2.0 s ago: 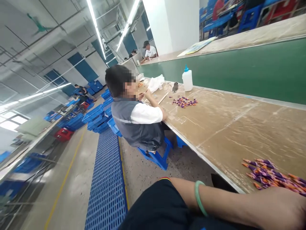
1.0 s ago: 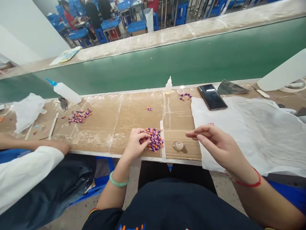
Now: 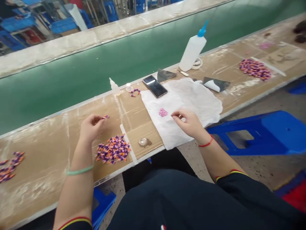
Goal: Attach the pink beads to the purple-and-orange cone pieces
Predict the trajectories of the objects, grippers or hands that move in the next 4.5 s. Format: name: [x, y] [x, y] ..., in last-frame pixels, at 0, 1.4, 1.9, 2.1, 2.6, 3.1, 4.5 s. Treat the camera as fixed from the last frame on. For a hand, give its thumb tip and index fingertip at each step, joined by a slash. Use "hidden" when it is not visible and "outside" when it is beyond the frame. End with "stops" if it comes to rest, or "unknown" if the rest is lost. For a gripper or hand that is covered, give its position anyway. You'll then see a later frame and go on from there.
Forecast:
purple-and-orange cone piece: [105, 118] [137, 148] [154, 149] [151, 149] [149, 144] [149, 147] [148, 151]
left hand: [105, 120]/[104, 120] [139, 144]/[138, 144] [157, 142]/[156, 128] [155, 142]/[155, 132] [154, 137]/[153, 137] [152, 139]/[150, 144] [156, 142]/[151, 147]
right hand: [173, 117]/[171, 118] [158, 120]/[160, 123] [155, 129]/[157, 131] [154, 130]/[156, 131] [151, 134]/[153, 137] [153, 134]/[151, 137] [155, 140]/[158, 146]

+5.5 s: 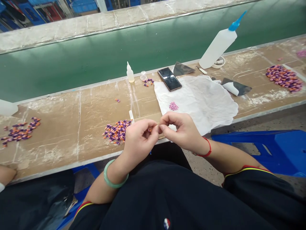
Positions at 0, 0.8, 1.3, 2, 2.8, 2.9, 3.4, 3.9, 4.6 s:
purple-and-orange cone piece: hidden hidden hidden [133, 154] [131, 154] [133, 153] [141, 156] stops

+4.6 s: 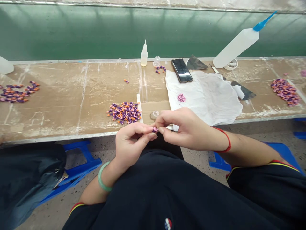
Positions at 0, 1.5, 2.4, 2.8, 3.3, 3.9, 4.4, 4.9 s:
purple-and-orange cone piece: [127, 81] [127, 81] [129, 78] [135, 103] [156, 106] [162, 110] [167, 113] [163, 113]
left hand: [157, 133]/[153, 133] [129, 113]/[129, 115] [130, 78]/[127, 77] [141, 101]/[136, 106] [164, 101]/[155, 109] [168, 108]/[164, 114] [177, 109]/[166, 116] [172, 107]/[160, 113]
right hand: [161, 129]/[165, 135] [183, 105]/[178, 104] [184, 105]/[183, 107] [181, 104]/[179, 107] [171, 98]/[171, 104] [176, 103]/[173, 112] [177, 106]/[176, 115] [171, 108]/[167, 114]

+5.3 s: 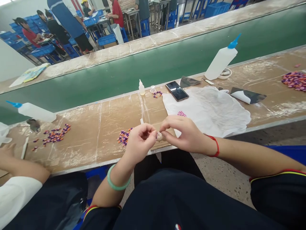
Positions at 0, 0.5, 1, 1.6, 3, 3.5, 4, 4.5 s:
purple-and-orange cone piece: [157, 138] [155, 137] [153, 136] [138, 143] [144, 148] stops
left hand: [158, 133]/[154, 137] [157, 135]/[156, 142] [154, 132]/[153, 137] [140, 145]/[138, 144] [148, 152]/[144, 148] [148, 151]/[145, 149] stops
right hand: [163, 131]/[162, 135] [163, 135]/[163, 139] [159, 136]/[160, 138] [161, 135]/[165, 137] [152, 145]/[152, 150] [153, 145]/[152, 150] [154, 147]/[154, 151] [153, 148]/[154, 151]

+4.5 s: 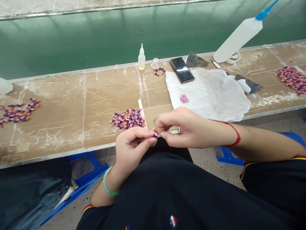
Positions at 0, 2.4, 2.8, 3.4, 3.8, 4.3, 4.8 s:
purple-and-orange cone piece: [156, 135] [158, 133] [161, 133] [153, 129] [155, 132] [157, 136] [162, 139]
small pink bead: [156, 134] [157, 132] [161, 131] [153, 128] [155, 131] [157, 134] [162, 137]
left hand: [158, 138]/[155, 137] [164, 138]/[157, 139] [164, 138]/[164, 138] [159, 132]/[155, 136] [161, 138]/[158, 143] [165, 140]/[154, 142] [167, 142]/[159, 145]
right hand: [164, 135]/[166, 140] [179, 147]/[178, 151] [201, 160]/[195, 172] [185, 138]/[170, 137] [178, 138]/[162, 140] [188, 143]/[169, 141] [183, 133]/[172, 139]

